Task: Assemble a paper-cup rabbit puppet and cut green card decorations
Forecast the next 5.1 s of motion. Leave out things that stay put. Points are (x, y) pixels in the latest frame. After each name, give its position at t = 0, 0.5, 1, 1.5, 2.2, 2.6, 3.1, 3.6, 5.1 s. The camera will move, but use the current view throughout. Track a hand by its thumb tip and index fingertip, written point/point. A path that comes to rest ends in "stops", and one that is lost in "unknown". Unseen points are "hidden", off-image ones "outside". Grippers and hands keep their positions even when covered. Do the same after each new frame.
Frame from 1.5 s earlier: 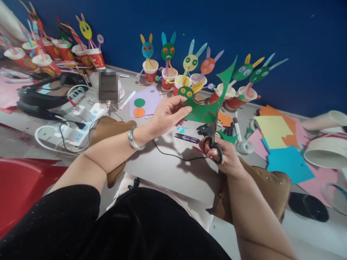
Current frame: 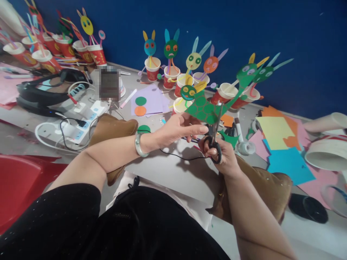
black-handled scissors: (213, 134) (209, 133) (209, 133) (209, 132) (209, 132) (208, 132) (206, 134) stops
green card sheet with traced circles: (205, 110) (199, 111) (199, 111) (200, 110) (202, 110) (203, 110) (204, 111) (206, 112) (212, 113)
left hand: (215, 124)/(200, 125) (217, 125)/(195, 136) (217, 125)/(195, 136) (213, 124)/(193, 135) (204, 126)/(181, 131) (200, 125)/(181, 130) (214, 128)/(185, 132) (207, 130)/(184, 132) (201, 127)/(182, 130)

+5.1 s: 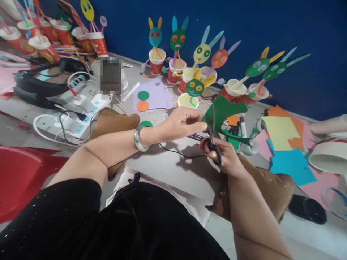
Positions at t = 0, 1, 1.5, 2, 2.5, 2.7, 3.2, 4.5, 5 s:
black-handled scissors: (211, 133) (212, 132) (212, 132) (211, 132) (211, 131) (211, 132) (205, 138) (212, 139) (212, 140)
green card sheet with traced circles: (221, 110) (224, 112) (224, 111) (224, 113) (225, 112) (226, 112) (215, 95) (220, 119) (219, 117)
left hand: (207, 124)/(188, 128) (205, 121)/(189, 127) (219, 121)/(194, 127) (208, 120)/(189, 125) (214, 121)/(190, 125) (221, 123)/(191, 127) (203, 105)/(189, 112) (201, 120)/(189, 123) (202, 121)/(191, 124)
right hand: (206, 153)/(209, 154) (207, 151)/(208, 152) (208, 151)/(208, 152) (206, 151)/(208, 153) (204, 149)/(208, 153) (205, 150)/(209, 153) (207, 158)/(207, 158) (215, 155)/(214, 157) (214, 155)/(213, 160)

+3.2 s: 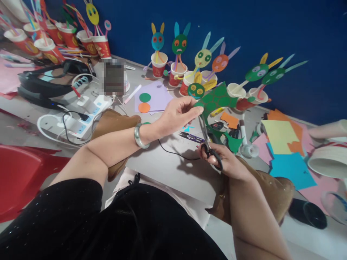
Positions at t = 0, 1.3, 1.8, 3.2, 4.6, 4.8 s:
green card sheet with traced circles: (216, 99) (221, 122) (220, 120) (220, 118) (185, 153) (185, 153)
left hand: (204, 108)/(190, 114) (202, 123)/(190, 125) (203, 123)/(192, 126) (206, 124)/(191, 127) (193, 147)/(186, 147) (193, 148)/(186, 147)
right hand: (208, 160)/(207, 160) (216, 158)/(214, 160) (214, 157)/(214, 162) (214, 155)/(214, 162) (195, 144)/(203, 147) (193, 148)/(202, 150)

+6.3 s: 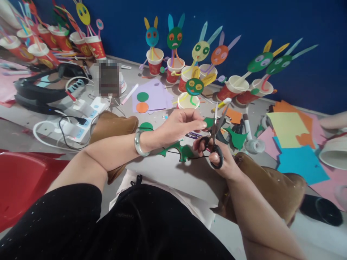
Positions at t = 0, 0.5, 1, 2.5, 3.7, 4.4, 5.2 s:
right hand: (211, 156)/(203, 152) (209, 157)/(204, 154) (207, 156)/(204, 154) (209, 159)/(207, 157) stops

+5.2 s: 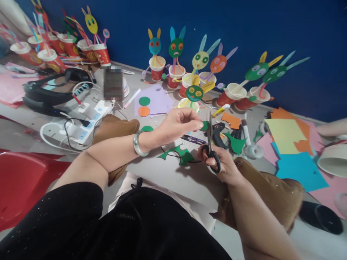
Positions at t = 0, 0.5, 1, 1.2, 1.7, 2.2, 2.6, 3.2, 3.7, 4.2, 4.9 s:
black-handled scissors: (210, 141) (210, 141) (209, 141) (209, 140) (210, 138) (217, 134) (213, 135) (215, 135) (210, 137) (219, 133) (227, 129)
small green card circle: (204, 126) (204, 125) (203, 124) (202, 124) (202, 122) (204, 141) (204, 142) (203, 141) (201, 143) (190, 153) (177, 165)
left hand: (214, 124)/(195, 126) (211, 122)/(195, 124) (211, 121)/(195, 123) (210, 120)/(195, 123) (206, 118)/(195, 122) (202, 137)/(200, 141) (201, 135)/(201, 143) (202, 141)/(199, 144) (202, 143)/(200, 144) (178, 154)/(181, 157) (176, 141)/(176, 142)
right hand: (207, 161)/(208, 162) (206, 161)/(208, 161) (205, 161)/(208, 161) (205, 160)/(207, 160) (204, 157)/(209, 159) (200, 143)/(207, 147) (197, 144)/(208, 148) (199, 142)/(208, 146) (196, 143)/(206, 147) (203, 134)/(212, 140) (211, 132)/(219, 139)

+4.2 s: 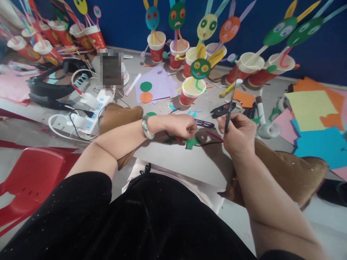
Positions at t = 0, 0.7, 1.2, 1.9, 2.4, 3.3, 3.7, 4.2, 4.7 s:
black-handled scissors: (229, 113) (238, 107) (238, 108) (241, 107) (240, 107) (239, 108) (238, 108) (239, 108) (243, 110)
green card sheet with traced circles: (191, 142) (191, 142) (191, 142) (191, 142) (191, 142) (191, 138) (191, 136) (205, 116) (218, 125)
small green card circle: (197, 136) (183, 150) stops
left hand: (185, 139)/(187, 141) (181, 126)/(181, 127) (181, 134)/(181, 130) (180, 133)/(181, 128) (180, 131)/(181, 129) (180, 129)/(180, 129) (180, 129)/(182, 129) (192, 122)/(191, 122) (196, 117)/(204, 120)
right hand: (211, 115)/(221, 121) (220, 111)/(229, 119) (222, 112)/(230, 119) (223, 110)/(230, 118) (224, 112)/(231, 119) (224, 114)/(230, 119) (220, 112)/(230, 120) (219, 113)/(231, 121) (229, 122)/(225, 123)

